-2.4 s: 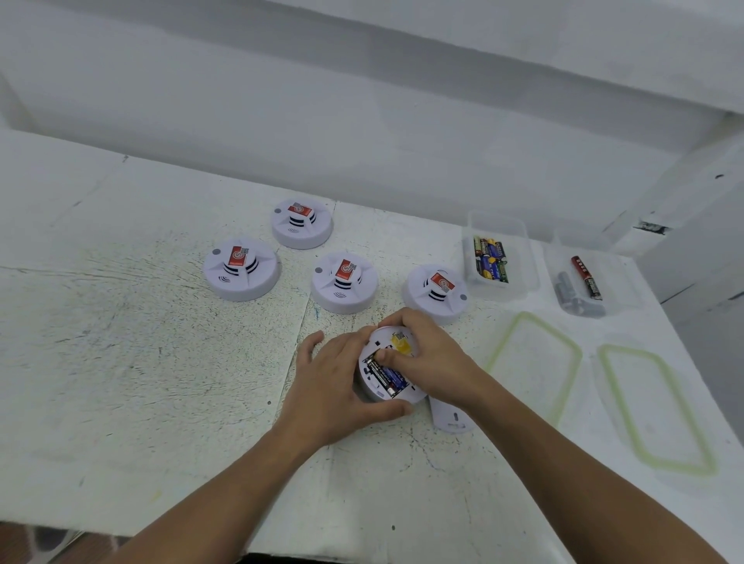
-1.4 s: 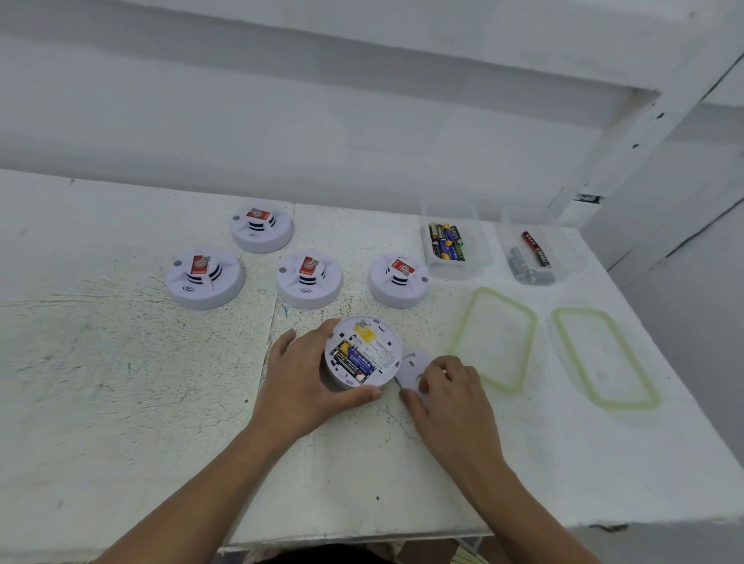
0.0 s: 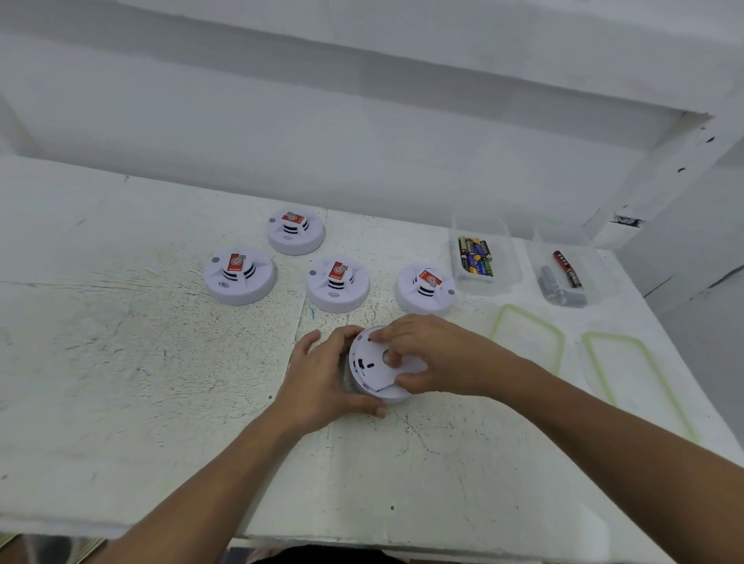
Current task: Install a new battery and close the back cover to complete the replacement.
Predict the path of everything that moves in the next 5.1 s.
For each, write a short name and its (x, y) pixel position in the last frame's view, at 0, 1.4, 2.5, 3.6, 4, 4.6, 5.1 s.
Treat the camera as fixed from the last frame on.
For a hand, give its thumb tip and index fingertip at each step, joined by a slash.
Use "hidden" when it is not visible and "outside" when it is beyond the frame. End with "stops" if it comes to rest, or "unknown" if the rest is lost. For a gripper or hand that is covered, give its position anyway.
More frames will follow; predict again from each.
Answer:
left hand: (396, 415)/(372, 333) (397, 417)/(379, 330) (395, 402)/(386, 326) stops
right hand: (394, 374)/(390, 362) (385, 384)/(362, 359) (395, 376)/(370, 349) (384, 392)/(392, 339) (386, 392)/(398, 339) (382, 392)/(397, 336) (382, 388)/(400, 340)

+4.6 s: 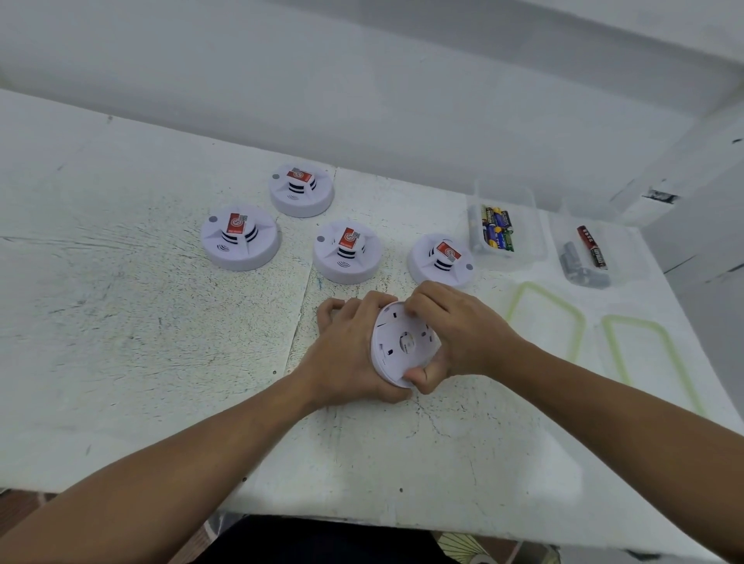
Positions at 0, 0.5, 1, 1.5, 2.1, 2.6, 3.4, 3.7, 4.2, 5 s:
white round smoke detector: (401, 345) (402, 345) (400, 345) (396, 320) (405, 292) (401, 305) stops
white round back cover: (406, 343) (406, 343) (405, 344) (398, 305) hidden hidden hidden hidden hidden hidden
left hand: (417, 388)/(402, 308) (415, 388)/(401, 308) (414, 388)/(405, 311) (417, 322)/(407, 316) (391, 322)/(392, 283) (384, 332)/(387, 281) (383, 336)/(379, 278) (382, 335)/(376, 277) (380, 334)/(371, 276) (385, 330)/(376, 280)
right hand: (395, 373)/(413, 314) (395, 369)/(416, 318) (400, 368)/(413, 318) (430, 346)/(420, 306) (438, 287)/(412, 289) (431, 305)/(418, 301) (430, 312)/(420, 303) (431, 313)/(420, 305) (426, 319)/(423, 300) (423, 321)/(424, 302)

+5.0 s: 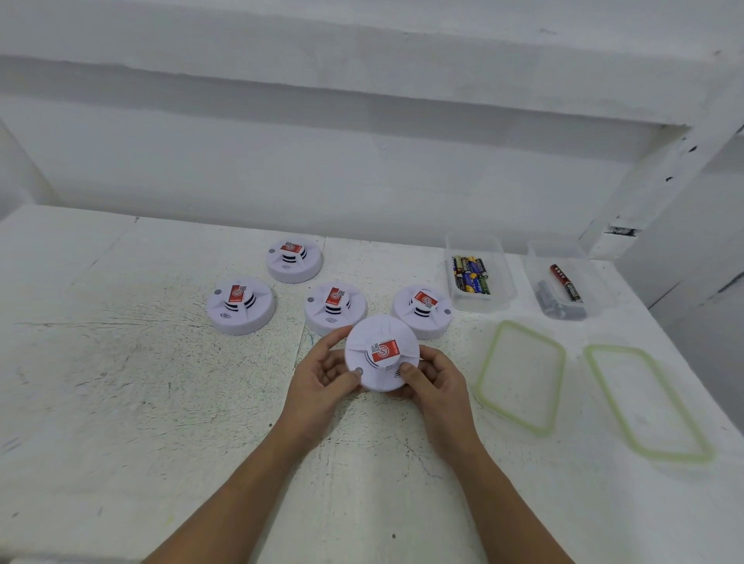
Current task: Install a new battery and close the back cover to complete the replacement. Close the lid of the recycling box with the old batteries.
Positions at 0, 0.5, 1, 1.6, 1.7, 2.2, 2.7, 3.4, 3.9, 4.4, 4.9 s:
white round smoke detector: (382, 352) (382, 352) (382, 353) (382, 353) (382, 352) (382, 355) (382, 244) (376, 261) stops
left hand: (365, 374)/(356, 330) (363, 375)/(356, 330) (365, 375)/(357, 331) (362, 378)/(356, 333) (362, 377)/(355, 332) (363, 372)/(356, 329) (365, 238)/(366, 218) (362, 254)/(356, 241) (378, 250)/(374, 236) (495, 353)/(497, 331) (491, 372)/(480, 363)
right hand: (401, 363)/(402, 346) (402, 365)/(402, 348) (401, 364)/(403, 348) (400, 364)/(401, 346) (402, 366)/(401, 347) (400, 368)/(402, 344) (388, 257)/(404, 237) (395, 267)/(406, 254) (403, 242)/(409, 230) (543, 342)/(543, 329) (562, 386)/(558, 355)

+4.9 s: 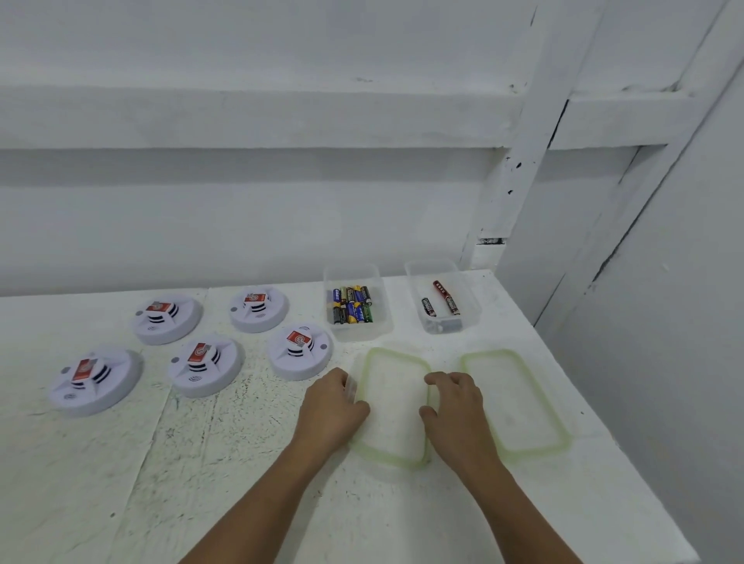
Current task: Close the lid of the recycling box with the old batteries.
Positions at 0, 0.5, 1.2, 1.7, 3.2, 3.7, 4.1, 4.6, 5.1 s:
clear lid with green rim: (393, 407) (394, 404) (401, 389) (354, 291) stops
left hand: (359, 404)/(349, 397) (384, 411)/(383, 389) (357, 391)/(348, 360) (321, 291)/(308, 282) (338, 296)/(323, 296) (349, 299)/(344, 284) (355, 327)/(349, 297) (363, 326)/(349, 298) (359, 294)/(353, 290)
right hand: (428, 404)/(425, 373) (393, 387)/(404, 367) (422, 357)/(387, 347) (376, 280)/(385, 276) (370, 289)/(381, 288) (372, 286)/(377, 264) (356, 268)/(359, 260) (357, 270)/(357, 270) (374, 263)/(374, 250)

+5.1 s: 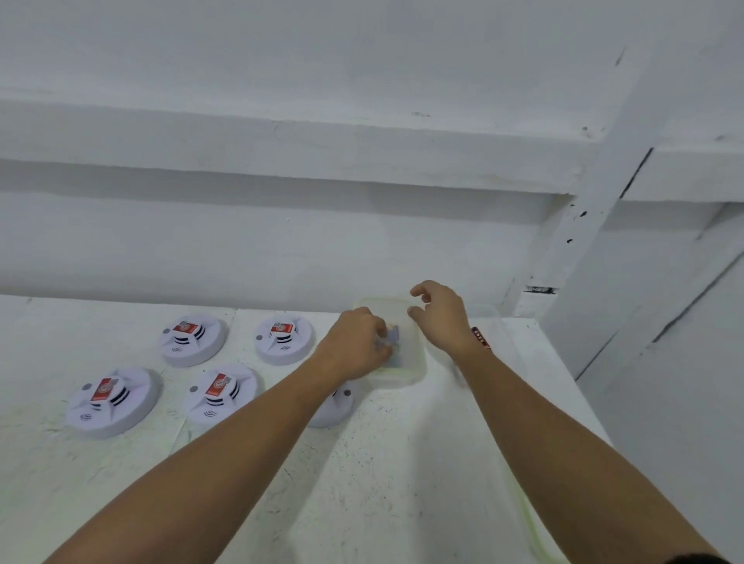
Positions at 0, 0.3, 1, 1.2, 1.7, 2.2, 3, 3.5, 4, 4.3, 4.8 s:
clear lid with green rim: (543, 523) (543, 523) (578, 510) (580, 508) (633, 437) (548, 351) (512, 341) (512, 340) (505, 337) (505, 339) (511, 338)
left hand: (392, 341)/(386, 335) (456, 409)/(457, 407) (529, 480)/(501, 455) (524, 478)/(506, 454) (531, 419)/(533, 401) (482, 353)/(478, 345) (467, 344)/(456, 331) (482, 343)/(451, 326) (470, 343)/(464, 344) (465, 345)/(466, 348) (487, 342)/(468, 309)
right hand: (412, 307)/(413, 293) (497, 359)/(497, 354) (601, 480)/(601, 478) (603, 481)/(603, 474) (657, 429)/(649, 420) (545, 349)/(563, 332) (508, 339)/(504, 319) (497, 341)/(507, 322) (493, 340)/(505, 334) (497, 339)/(500, 335) (498, 340)/(497, 333)

